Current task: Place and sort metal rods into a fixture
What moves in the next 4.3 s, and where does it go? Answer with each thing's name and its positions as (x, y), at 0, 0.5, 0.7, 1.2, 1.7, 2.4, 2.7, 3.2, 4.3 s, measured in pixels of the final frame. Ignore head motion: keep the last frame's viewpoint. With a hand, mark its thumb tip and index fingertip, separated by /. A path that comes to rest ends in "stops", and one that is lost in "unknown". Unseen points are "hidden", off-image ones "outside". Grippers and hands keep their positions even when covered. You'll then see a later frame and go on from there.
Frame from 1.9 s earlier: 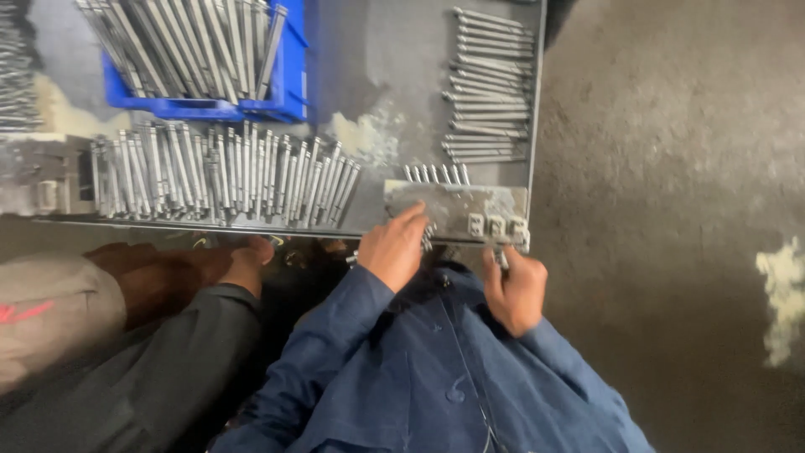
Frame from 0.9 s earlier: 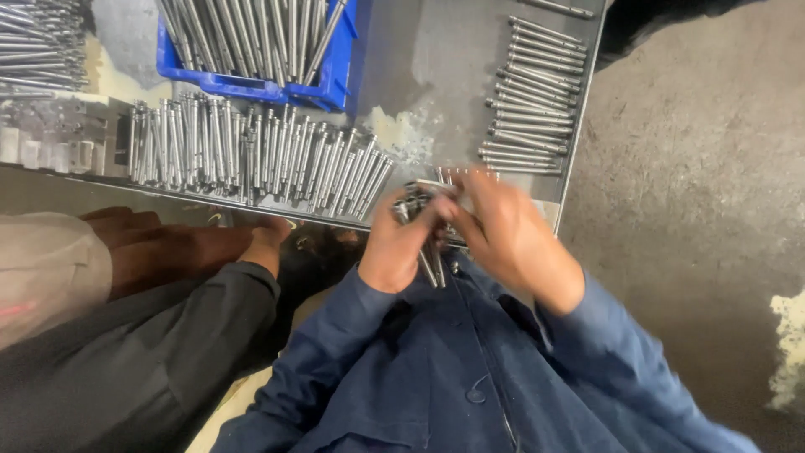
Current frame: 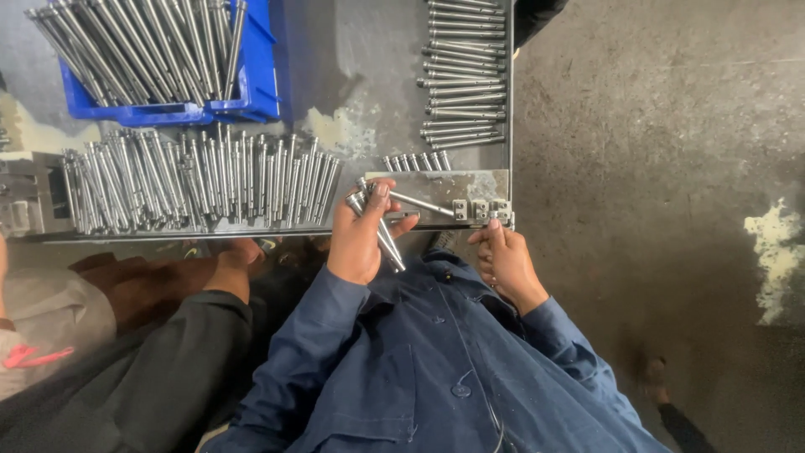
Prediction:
small bunch of steel rods: (382, 223) (373, 222) (375, 220) (379, 223) (376, 220) (381, 225) (370, 227) (355, 227) (398, 216)
steel rod: (494, 235) (502, 234) (497, 234) (496, 237) (501, 240) (495, 250) (491, 212) hidden hidden
left hand: (385, 185)/(394, 185) (374, 188)/(384, 190) (378, 185)/(388, 188) (381, 187)/(391, 190) (380, 184)/(388, 190) (384, 188)/(394, 192) (371, 193)/(382, 195) (348, 197)/(364, 194) (397, 171)/(415, 181)
right hand: (496, 221)/(470, 241) (507, 220)/(481, 255) (497, 226)/(475, 251) (496, 223)/(471, 245) (507, 223)/(478, 248) (493, 240)/(480, 272) (469, 209)/(489, 210) (257, 16)/(252, 1) (509, 215)/(485, 227)

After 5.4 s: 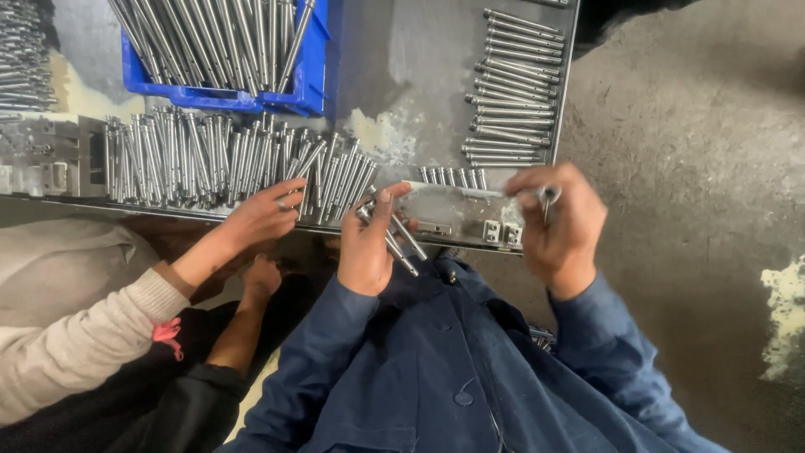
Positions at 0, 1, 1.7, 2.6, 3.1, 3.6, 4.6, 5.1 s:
small bunch of steel rods: (394, 232) (442, 258) (422, 254) (401, 240) (448, 251) hidden hidden hidden
steel rod: hidden (521, 255) (545, 246) (564, 143) hidden hidden hidden hidden
steel rod: hidden hidden hidden hidden (472, 259) (527, 262) (530, 258) (516, 245)
steel rod: hidden hidden hidden hidden hidden (454, 224) (443, 219) (426, 219)
left hand: (394, 192)/(410, 185) (476, 226)/(488, 219) (441, 209)/(458, 208) (405, 209)/(424, 228) (467, 232)/(467, 252) (476, 225)/(482, 212) (467, 220)/(475, 208) (442, 218)/(454, 210)
right hand: (516, 184)/(514, 182) (526, 259)/(505, 267) (540, 251)/(534, 257) (550, 149)/(545, 137) (519, 174)/(507, 177) (530, 265)/(507, 271) (535, 255)/(507, 267) (512, 249)/(515, 259)

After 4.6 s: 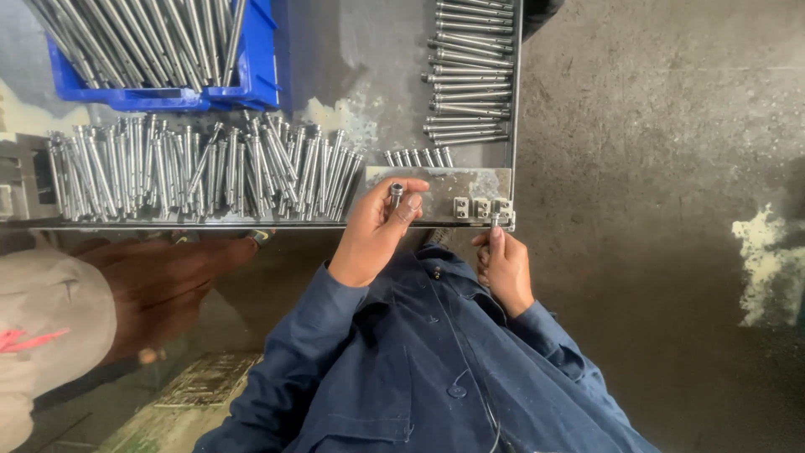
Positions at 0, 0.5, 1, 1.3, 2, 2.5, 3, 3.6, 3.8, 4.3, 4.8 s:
large bunch of steel rods: hidden hidden hidden hidden hidden hidden (255, 163) (264, 183) (301, 164) (375, 113) (355, 107)
steel rod: (496, 232) (473, 218) hidden hidden hidden hidden hidden hidden hidden hidden hidden
steel rod: (395, 200) (378, 202) (335, 222) (373, 213) (506, 242) (493, 241) (498, 243) (504, 234) (501, 229) (489, 190) (500, 85)
left hand: (418, 197)/(427, 185) (394, 198)/(407, 190) (335, 201)/(359, 182) (384, 216)/(401, 187) (288, 158)/(244, 140) (273, 168)/(247, 156) (282, 180)/(259, 166) (288, 164)/(280, 170) (327, 148)/(316, 152) (395, 110)/(385, 107) (373, 104)/(380, 98)
right hand: (499, 228)/(475, 244) (468, 222)/(474, 232) unknown

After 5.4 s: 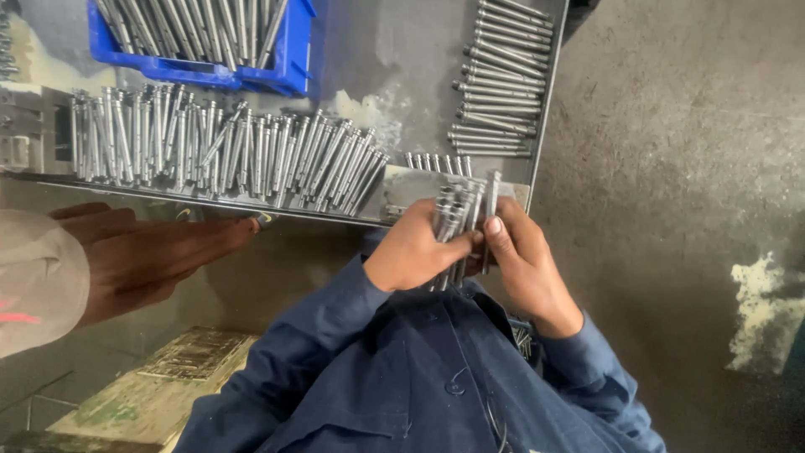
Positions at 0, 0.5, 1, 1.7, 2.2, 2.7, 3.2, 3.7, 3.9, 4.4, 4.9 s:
large bunch of steel rods: (455, 230) (409, 217) (394, 219) (374, 215) (396, 221) (452, 219) (414, 222) (399, 222) (392, 221) (387, 223) (464, 220)
steel rod: (489, 221) (510, 249) (539, 227) (471, 187) (513, 96) hidden hidden hidden hidden hidden hidden
steel rod: hidden hidden hidden hidden hidden (525, 236) (523, 243) (507, 182) (479, 180) (493, 132) hidden
steel rod: hidden hidden hidden hidden hidden hidden hidden hidden hidden (406, 214) (497, 227)
left hand: (482, 229)/(480, 223) (438, 214)/(441, 201) (421, 213)/(423, 200) (397, 202)/(392, 188) (426, 211)/(422, 202) (469, 235)/(469, 225) (448, 218)/(449, 208) (432, 211)/(433, 205) (421, 207)/(421, 200) (411, 202)/(410, 199) (477, 232)/(475, 234)
right hand: (494, 217)/(477, 208) (516, 246)/(490, 254) (524, 226)/(526, 231) (462, 188)/(466, 184) (510, 104)/(506, 93) (528, 239)/(504, 243) (524, 246)/(498, 255) (498, 179)/(514, 180) (471, 181)/(479, 178) (493, 137)/(488, 128) (501, 225)/(482, 242)

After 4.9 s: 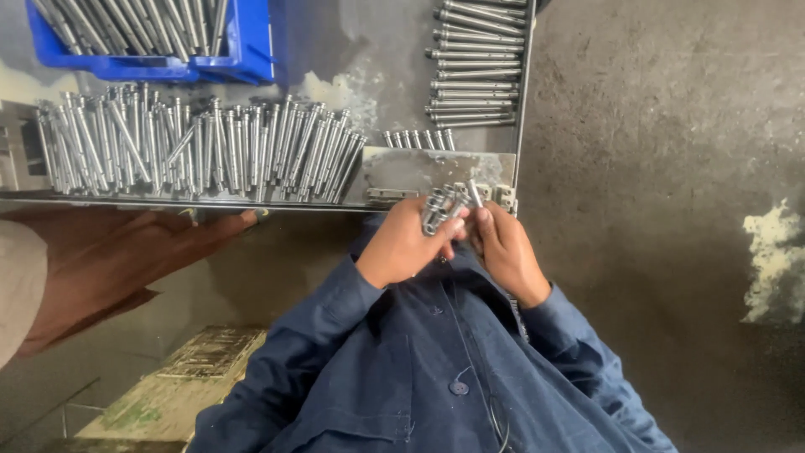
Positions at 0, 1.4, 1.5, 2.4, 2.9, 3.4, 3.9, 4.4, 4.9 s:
large bunch of steel rods: (443, 209) (360, 210) (362, 211) (410, 215) (404, 214) (390, 213) (390, 213) (373, 207) (395, 207)
steel rod: (481, 211) (509, 180) (494, 134) hidden hidden hidden hidden hidden hidden
steel rod: hidden (379, 207) (382, 208) (497, 222) (506, 222) (529, 203) (483, 152) (532, 123) hidden
steel rod: hidden hidden hidden hidden hidden hidden hidden (391, 198) (428, 203)
left hand: (457, 220)/(456, 221) (378, 180)/(382, 181) (380, 183)/(381, 183) (446, 192)/(446, 190) (435, 187)/(435, 188) (423, 186)/(423, 184) (404, 181)/(411, 178) (382, 169)/(382, 170) (426, 185)/(422, 182)
right hand: (485, 209)/(467, 227) (482, 168)/(479, 157) (492, 135)/(486, 123) (505, 216)/(479, 224) (509, 210)/(481, 223) (528, 208)/(515, 224) (474, 143)/(479, 143) (498, 119)/(496, 122) (488, 114)/(482, 118)

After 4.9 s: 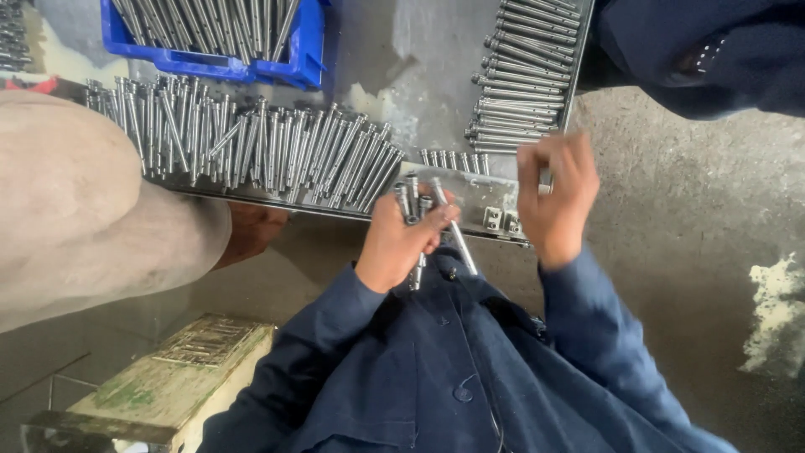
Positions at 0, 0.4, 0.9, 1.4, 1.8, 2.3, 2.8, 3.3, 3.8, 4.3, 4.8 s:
large bunch of steel rods: (420, 226) (432, 228) (399, 211) (400, 214) (397, 195) (383, 196) (426, 202) (426, 186) (397, 174) (398, 188) (386, 185)
steel rod: (454, 226) (531, 245) (520, 245) (541, 220) (509, 194) (534, 139) hidden hidden hidden hidden hidden
steel rod: hidden hidden hidden hidden hidden hidden hidden (465, 244) (516, 245) (529, 216) (473, 178)
left hand: (454, 209)/(450, 204) (471, 206)/(470, 212) (403, 165)/(409, 182) (408, 199)/(395, 168) (394, 174)/(386, 152) (377, 175)/(367, 156) (418, 180)/(413, 159) (413, 161)/(411, 150) (383, 152)/(379, 143) (394, 171)/(389, 151) (386, 163)/(382, 152)
right hand: (523, 146)/(516, 149) (537, 238)/(506, 241) (525, 244)/(499, 247) (528, 225)/(525, 231) (502, 193)/(515, 191) (523, 143)/(520, 138) (519, 141)/(513, 146) (477, 254)/(464, 231) (520, 240)/(494, 243) (513, 207)/(530, 210) (475, 183)/(482, 178)

